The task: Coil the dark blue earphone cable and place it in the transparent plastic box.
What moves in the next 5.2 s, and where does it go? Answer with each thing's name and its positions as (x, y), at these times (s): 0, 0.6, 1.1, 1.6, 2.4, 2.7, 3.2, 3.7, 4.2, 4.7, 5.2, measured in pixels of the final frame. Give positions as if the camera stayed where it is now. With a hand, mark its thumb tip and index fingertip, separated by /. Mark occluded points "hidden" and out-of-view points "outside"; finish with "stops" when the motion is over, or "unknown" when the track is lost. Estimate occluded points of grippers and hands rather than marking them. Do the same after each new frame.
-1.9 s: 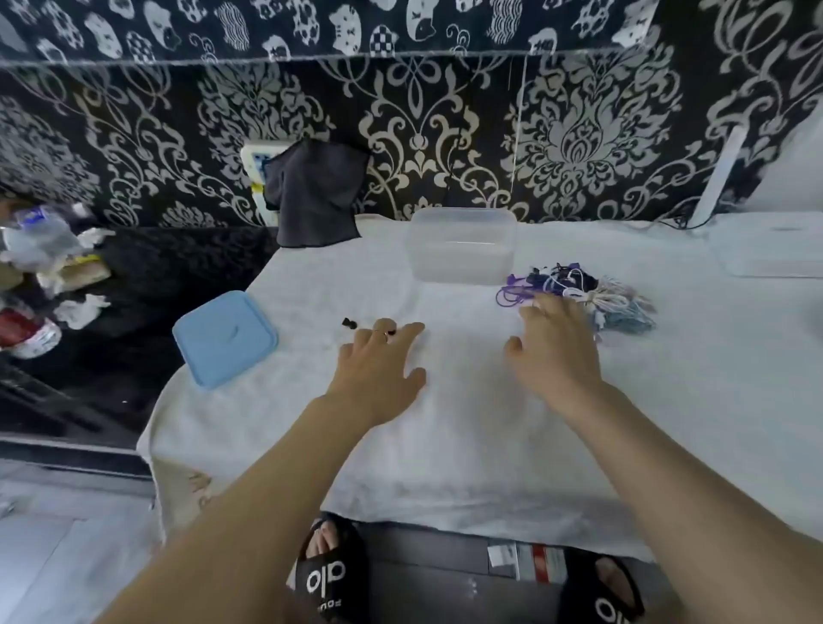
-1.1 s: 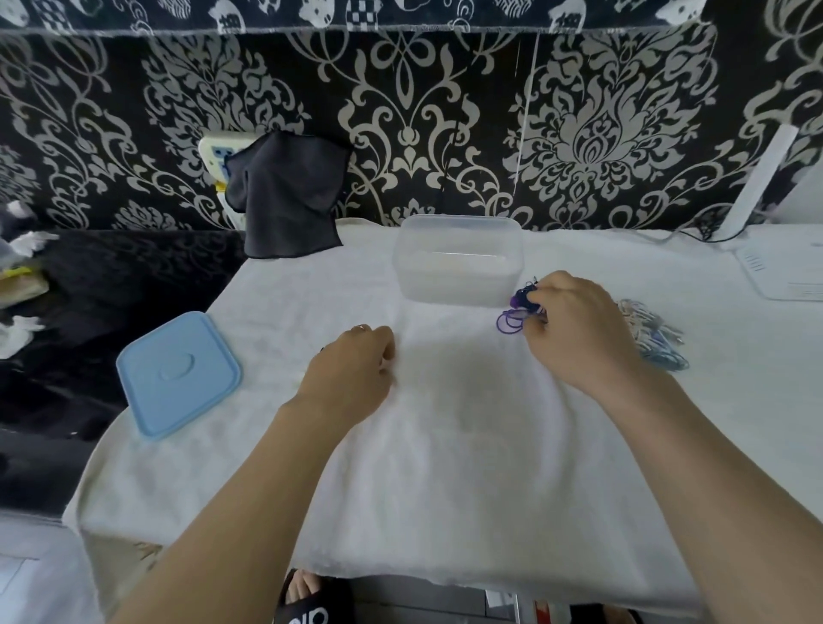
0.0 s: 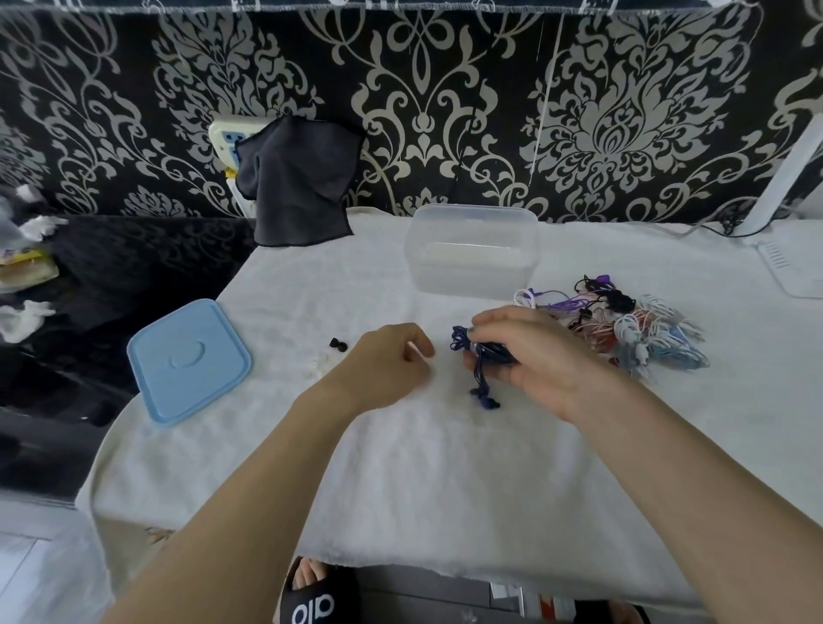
dark blue earphones: (481, 352) (477, 337) (440, 391) (503, 390) (503, 427) (485, 416) (489, 405) (482, 387) (479, 380) (476, 385) (469, 387)
black ear tip: hidden hidden hidden hidden (411, 371) (424, 359) (428, 336) (434, 326) (437, 316) stops
left hand: (417, 362)/(434, 356) (466, 370)/(460, 388) (434, 344)/(426, 376) (442, 331)/(448, 346) (408, 372)/(417, 369) (423, 362)/(424, 361) (424, 343)/(434, 339) (421, 338)/(438, 329) (430, 321)/(440, 318) (429, 323)/(441, 310) (421, 321)/(433, 316)
right hand: (473, 341)/(468, 330) (458, 299)/(458, 299) (440, 348)/(415, 332) (459, 319)/(444, 349) (458, 367)/(454, 371) (444, 343)/(447, 352) (452, 333)/(434, 332) (450, 320)/(446, 327) (448, 313)/(451, 327) (446, 308)/(450, 319) (440, 309)/(446, 323)

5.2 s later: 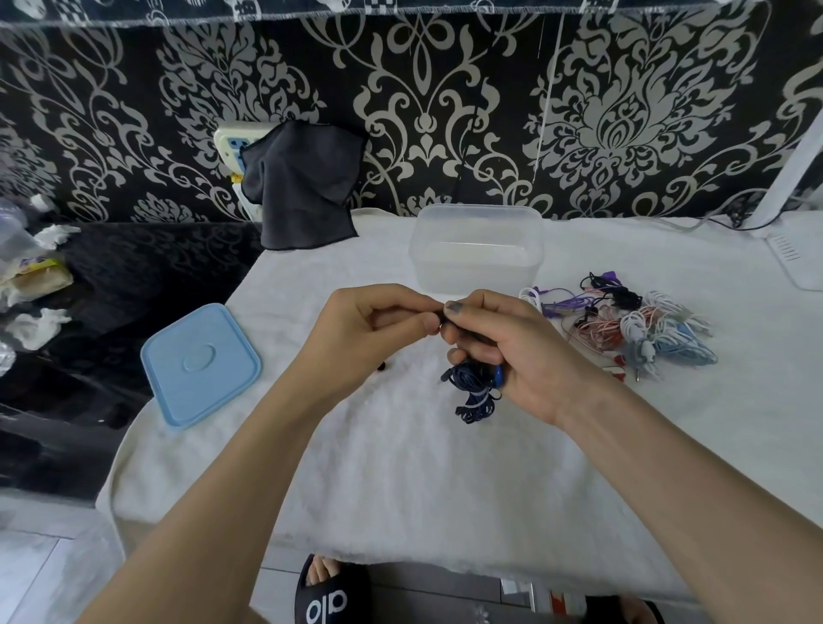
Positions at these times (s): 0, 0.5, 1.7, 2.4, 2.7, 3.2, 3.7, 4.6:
dark blue earphones: (475, 389) (476, 395) (460, 391) (461, 391) (460, 392) (455, 393) stops
left hand: (426, 323)/(438, 318) (428, 326)/(441, 312) (419, 326)/(422, 311) (425, 330)/(420, 319) (427, 325)/(422, 321) (426, 315)/(421, 321) (430, 316)/(434, 311) (435, 305)/(444, 305)

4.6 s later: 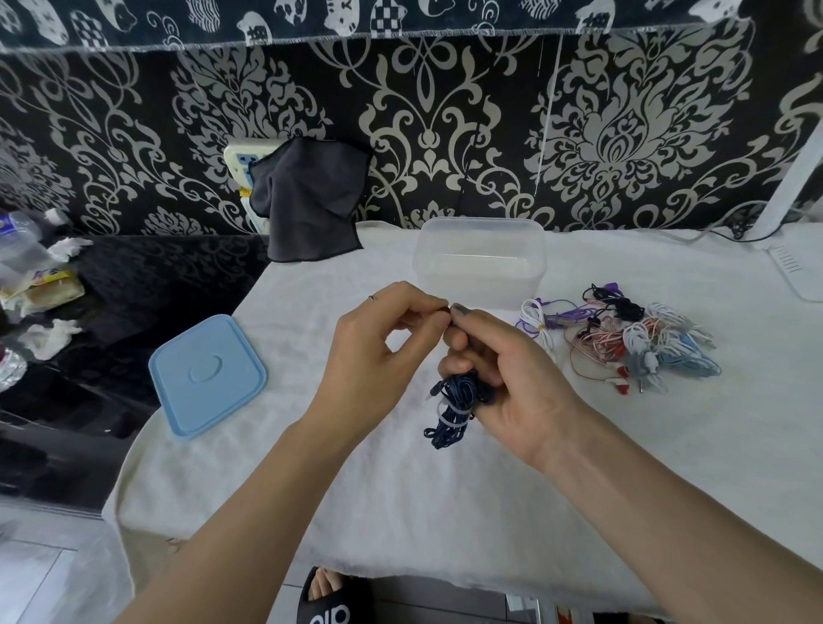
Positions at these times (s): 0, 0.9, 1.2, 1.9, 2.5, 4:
dark blue earphones: (457, 407) (455, 411) (458, 399) (470, 396) (453, 407) (464, 393)
black ear tip: hidden (429, 321) (435, 327) (459, 306) hidden hidden
left hand: (438, 316)/(447, 317) (425, 331)/(429, 319) (427, 351)/(424, 340) (461, 369)/(444, 370) (415, 334)/(417, 358) (428, 354)/(420, 347)
right hand: (448, 307)/(458, 331) (441, 317)/(434, 333) (447, 328)/(430, 322) (460, 321)/(453, 308) (436, 337)/(427, 352) (443, 337)/(436, 340)

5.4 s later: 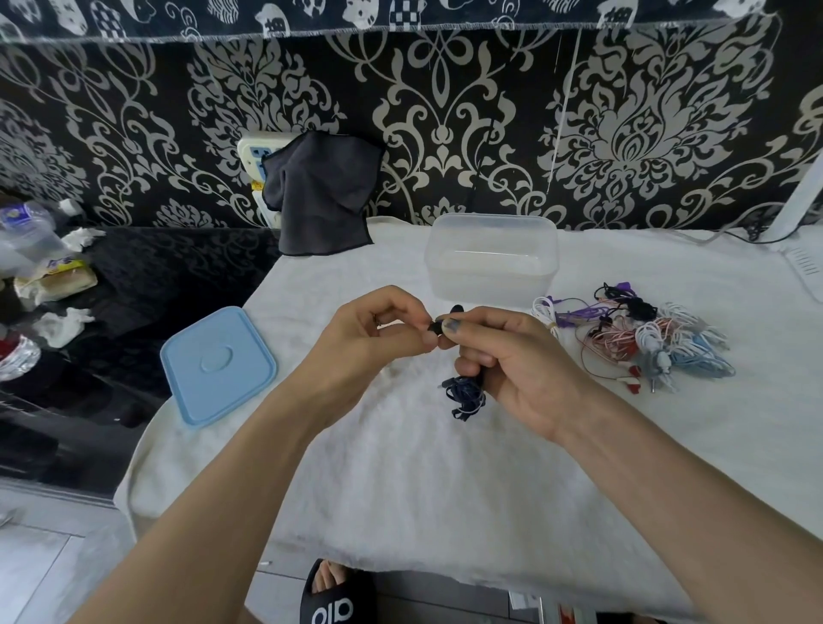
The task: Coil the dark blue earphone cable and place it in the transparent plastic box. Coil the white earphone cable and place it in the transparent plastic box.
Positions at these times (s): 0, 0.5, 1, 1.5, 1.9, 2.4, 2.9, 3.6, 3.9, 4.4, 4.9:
dark blue earphones: (464, 394) (454, 400) (447, 402) (444, 402) (441, 404) (441, 403) (451, 398) (480, 379) (480, 377) (472, 236) (452, 261)
black ear tip: (457, 310) (460, 316) (460, 317) hidden hidden hidden hidden (474, 339) (472, 342) hidden hidden
black ear tip: (435, 328) (436, 329) (439, 326) (446, 321) (443, 321) (441, 319) (445, 320) (459, 355) (455, 352) hidden hidden
left hand: (433, 341)/(425, 326) (434, 344)/(423, 333) (436, 338)/(421, 335) (440, 331)/(440, 330) (439, 331)/(434, 334) (437, 328)/(447, 310) (441, 331)/(440, 324) (419, 338)/(431, 327) (422, 321)/(423, 279) (437, 289)/(440, 263) (442, 275)/(440, 263)
right hand: (444, 329)/(438, 333) (444, 327)/(437, 331) (443, 325)/(438, 330) (448, 319)/(442, 323) (447, 319)/(441, 325) (444, 317)/(446, 324) (455, 314)/(458, 326) (464, 391)/(463, 330) (475, 387)/(469, 359) (465, 224)/(470, 206) (449, 268)/(462, 263)

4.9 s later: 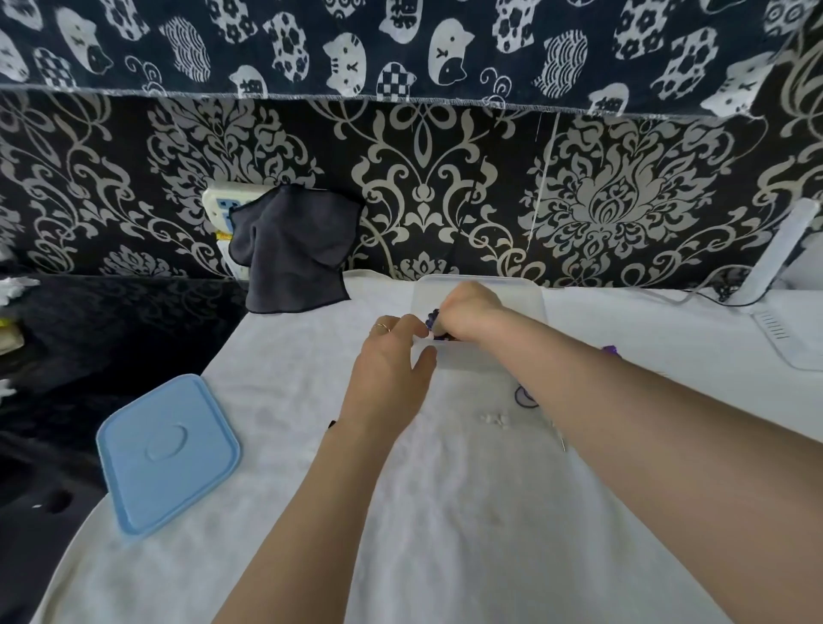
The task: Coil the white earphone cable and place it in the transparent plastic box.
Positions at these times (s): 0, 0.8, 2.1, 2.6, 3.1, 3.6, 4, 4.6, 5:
white earphones: (561, 439) (561, 439) (486, 528) (492, 532) (492, 529) (495, 526) (500, 526) stops
white ear tip: hidden hidden hidden (366, 453) (370, 448) (375, 442) (411, 430) (417, 423) (419, 417)
left hand: (428, 344)/(425, 329) (429, 368)/(415, 343) (360, 454)/(362, 447) (365, 464)/(369, 452) (354, 456)/(362, 451) (365, 443)/(361, 447) (402, 436)/(402, 433) (409, 423)/(410, 428) (412, 426)/(406, 420)
right hand: (433, 330)/(447, 325) (514, 353)/(495, 345) (428, 426)/(432, 431) (437, 431)/(427, 425) (436, 429)/(426, 424) (438, 423)/(428, 421) (437, 420)/(431, 419) (437, 412)/(432, 413) (433, 413)/(433, 415)

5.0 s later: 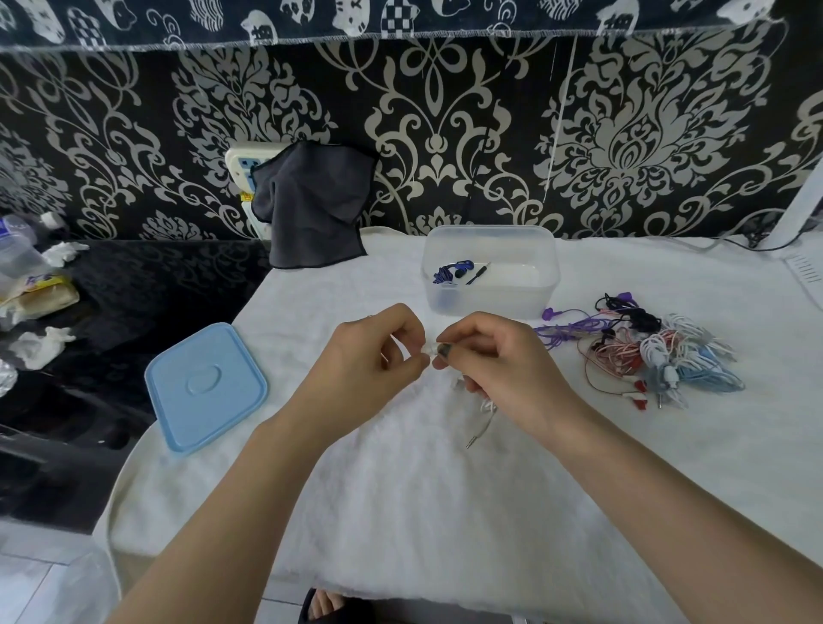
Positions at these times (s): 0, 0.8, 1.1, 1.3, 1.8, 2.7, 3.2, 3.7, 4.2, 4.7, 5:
white earphones: (487, 404) (501, 404) (509, 406) (511, 405) (505, 405) (494, 385) (475, 394) (474, 396) (478, 395) (484, 386) (485, 386)
white ear tip: (427, 350) (436, 349) (439, 353) (440, 358) (438, 345) (449, 319) hidden hidden hidden hidden hidden
white ear tip: hidden hidden hidden hidden hidden hidden hidden (379, 364) (415, 350) (433, 340) (433, 336)
left hand: (420, 359)/(415, 351) (435, 357)/(439, 351) (440, 364)/(440, 353) (439, 368)/(435, 359) (421, 343)/(431, 338) (444, 358)/(443, 356) (395, 331)/(411, 343) (377, 372)/(384, 361) (404, 354)/(406, 356) (434, 347)/(435, 342) (434, 346)/(425, 336)
right hand: (439, 345)/(439, 346) (442, 353)/(439, 352) (448, 355)/(450, 353) (451, 360)/(452, 358) (447, 347)/(448, 349) (459, 331)/(453, 308) (441, 338)/(436, 349) (450, 340)/(445, 349) (449, 336)/(440, 340) (458, 331)/(445, 321) (458, 330)/(445, 321)

